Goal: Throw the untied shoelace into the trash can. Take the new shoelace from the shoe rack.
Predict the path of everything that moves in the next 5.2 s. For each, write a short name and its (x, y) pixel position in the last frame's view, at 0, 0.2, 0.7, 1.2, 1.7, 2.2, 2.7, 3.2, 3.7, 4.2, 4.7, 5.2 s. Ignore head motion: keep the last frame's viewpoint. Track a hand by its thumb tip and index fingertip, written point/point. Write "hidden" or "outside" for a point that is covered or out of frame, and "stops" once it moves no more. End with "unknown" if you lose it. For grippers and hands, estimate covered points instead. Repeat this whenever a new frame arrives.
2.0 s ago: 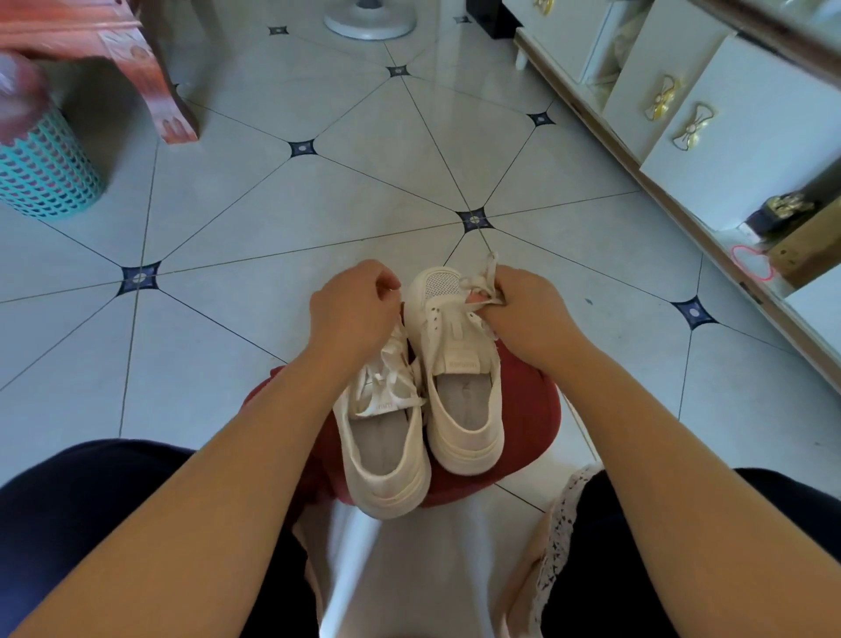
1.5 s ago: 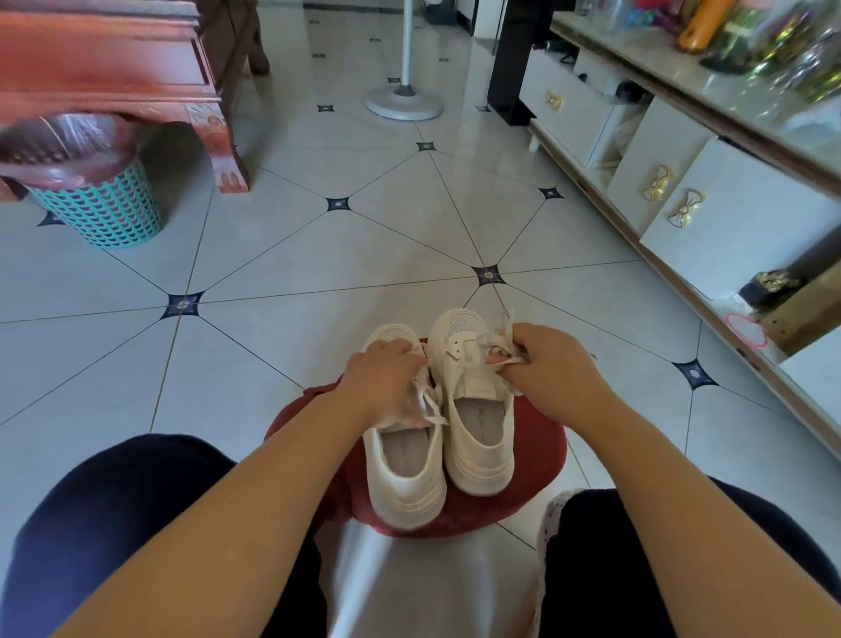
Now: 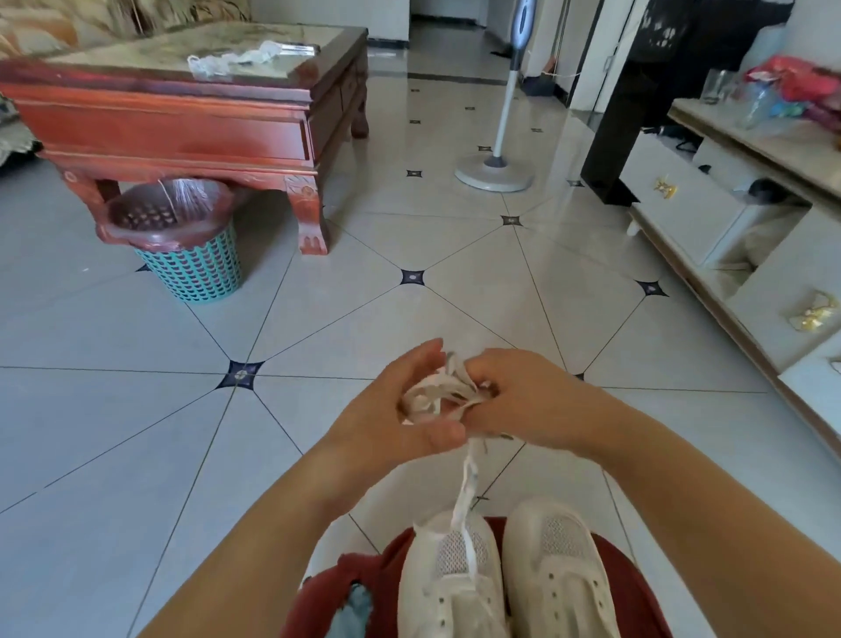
flat off-white shoelaces: (444, 395) (422, 381) (325, 232) outside outside outside outside outside (141, 76) (132, 151) stops
left hand: (470, 436)/(454, 343) (448, 348)/(432, 274) outside unknown
right hand: (436, 419)/(451, 410) (407, 337)/(404, 338) outside unknown

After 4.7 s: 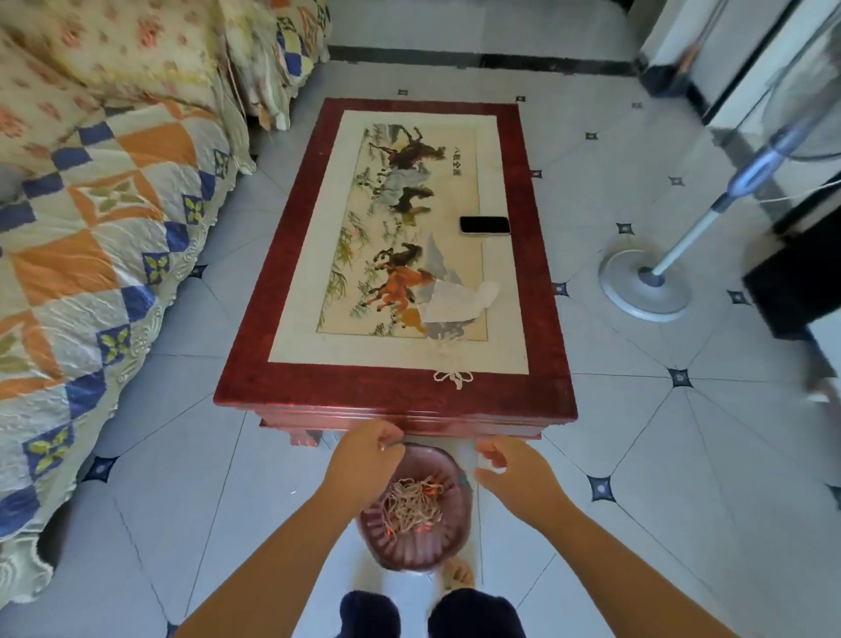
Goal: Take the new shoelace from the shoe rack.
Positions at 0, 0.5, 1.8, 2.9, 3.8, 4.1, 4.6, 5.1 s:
left hand: (395, 441)/(405, 434) (522, 621)/(537, 593) unknown
right hand: (475, 467)/(473, 444) outside unknown

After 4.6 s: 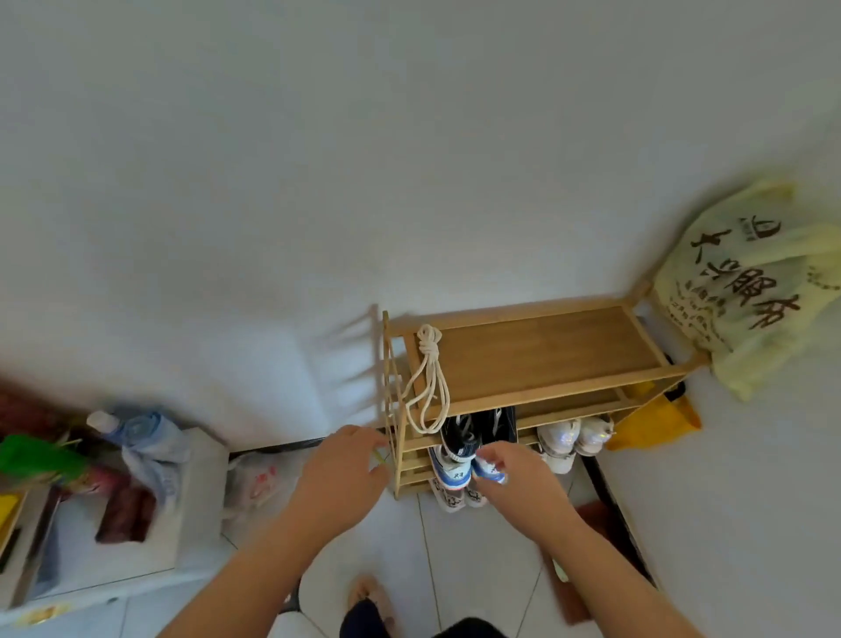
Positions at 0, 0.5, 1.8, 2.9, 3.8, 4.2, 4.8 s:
round white shoelace: (427, 379) (426, 375) outside hidden hidden hidden hidden
left hand: (385, 451)/(391, 425) (378, 365)/(372, 351) unknown
right hand: (475, 474)/(472, 446) (425, 361)/(430, 344) unknown

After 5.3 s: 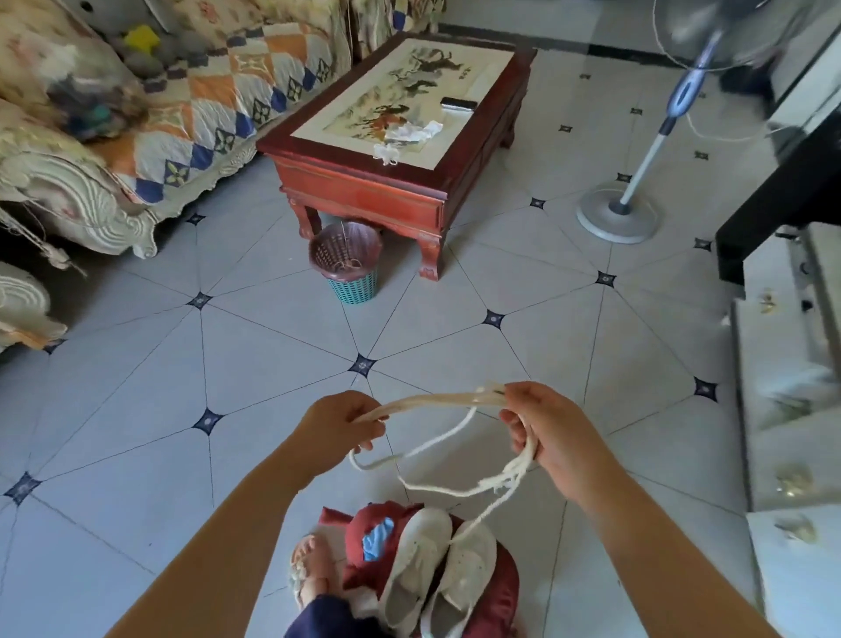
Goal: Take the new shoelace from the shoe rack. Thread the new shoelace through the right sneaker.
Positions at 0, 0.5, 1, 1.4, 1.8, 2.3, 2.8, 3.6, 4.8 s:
round white shoelace: (447, 400) (410, 440) (417, 485) (410, 501) (412, 529) (420, 526) (419, 510) (408, 542) (505, 547)
round white shoelace: hidden hidden hidden (366, 557) (353, 575) (361, 566) (380, 556) stops
left hand: (382, 426)/(383, 425) (369, 431)/(371, 438) (393, 477)/(391, 478) (387, 497)/(386, 499) (365, 509)/(370, 511) (381, 517)/(384, 515) (387, 529)/(396, 525) (415, 524)/(419, 533) (463, 521)/(461, 526)
right hand: (503, 395)/(493, 399) (424, 454)/(424, 450) (433, 487)/(426, 497) (437, 508)/(424, 512) (455, 539)/(438, 541) (460, 525)/(443, 528) (435, 528)/(418, 529) (406, 552)/(408, 553) (558, 579)/(554, 583)

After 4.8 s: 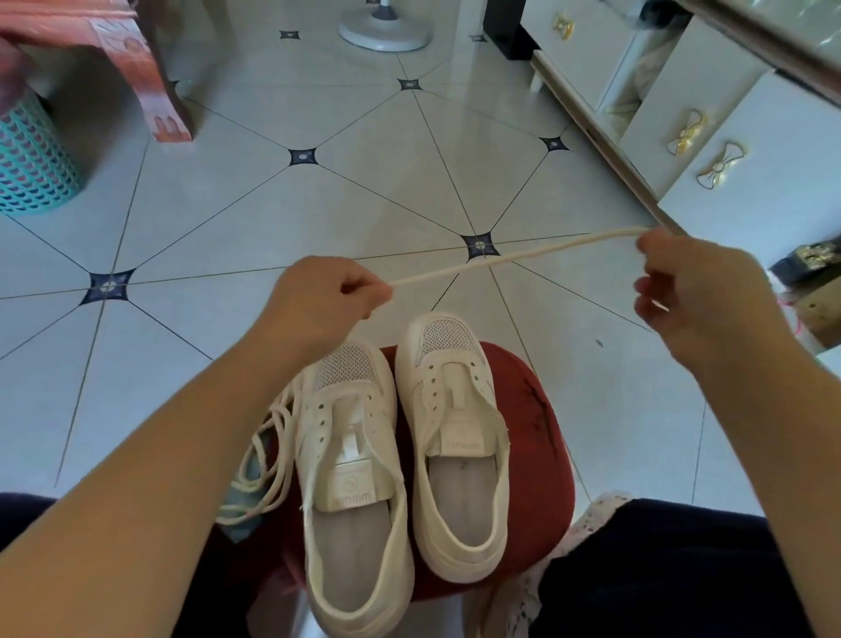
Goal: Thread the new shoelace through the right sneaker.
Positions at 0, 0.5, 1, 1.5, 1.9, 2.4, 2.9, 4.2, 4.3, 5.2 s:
round white shoelace: (506, 258) (471, 304) (449, 299) (440, 304) (444, 284) (392, 326) (435, 291) (413, 317) (414, 327) (458, 328)
left hand: (395, 279)/(396, 291) (472, 307)/(486, 286) (445, 310)/(470, 306) (402, 300)/(411, 318) (396, 312)/(406, 336) (413, 243)/(434, 253) (426, 322)/(444, 342) (422, 328)/(426, 333) (430, 345)/(433, 335) (464, 371)/(461, 360)
right hand: (633, 233)/(633, 240) (456, 314)/(451, 326) (431, 310)/(424, 326) (444, 309)/(435, 314) (495, 257)/(493, 272) (376, 357)/(376, 366) (485, 257)/(468, 261) (495, 287)/(482, 297) (500, 305)/(487, 308) (479, 357)/(479, 352)

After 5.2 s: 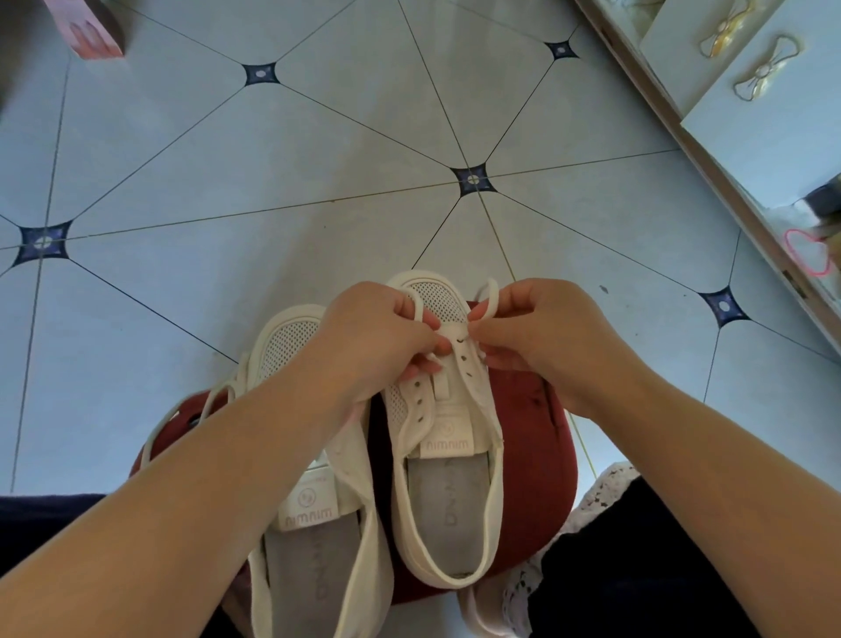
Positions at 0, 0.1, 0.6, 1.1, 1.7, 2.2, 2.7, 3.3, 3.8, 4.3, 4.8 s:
round white shoelace: (440, 292) (441, 292) (413, 311) (415, 312) (434, 308) (429, 316) (434, 319) (441, 308) (439, 302) (443, 297) (441, 308)
white sneaker: (444, 428) (446, 426) (447, 425) (443, 431) (443, 438) stops
left hand: (448, 347)/(444, 334) (441, 343)/(445, 331) (441, 341)/(446, 322) (437, 346)/(451, 331) (439, 342)/(443, 346) (431, 344)/(431, 339) (438, 347)/(439, 340) (446, 335)/(423, 336) (437, 337)/(438, 322) (438, 332)/(434, 314) (431, 337)/(435, 342)
right hand: (467, 328)/(467, 322) (468, 329)/(469, 323) (464, 339)/(464, 327) (434, 370)/(452, 356) (464, 352)/(450, 338) (449, 353)/(452, 332) (462, 351)/(462, 338) (464, 351)/(457, 332) (459, 353)/(449, 319) (459, 346)/(445, 314) (462, 359)/(450, 327)

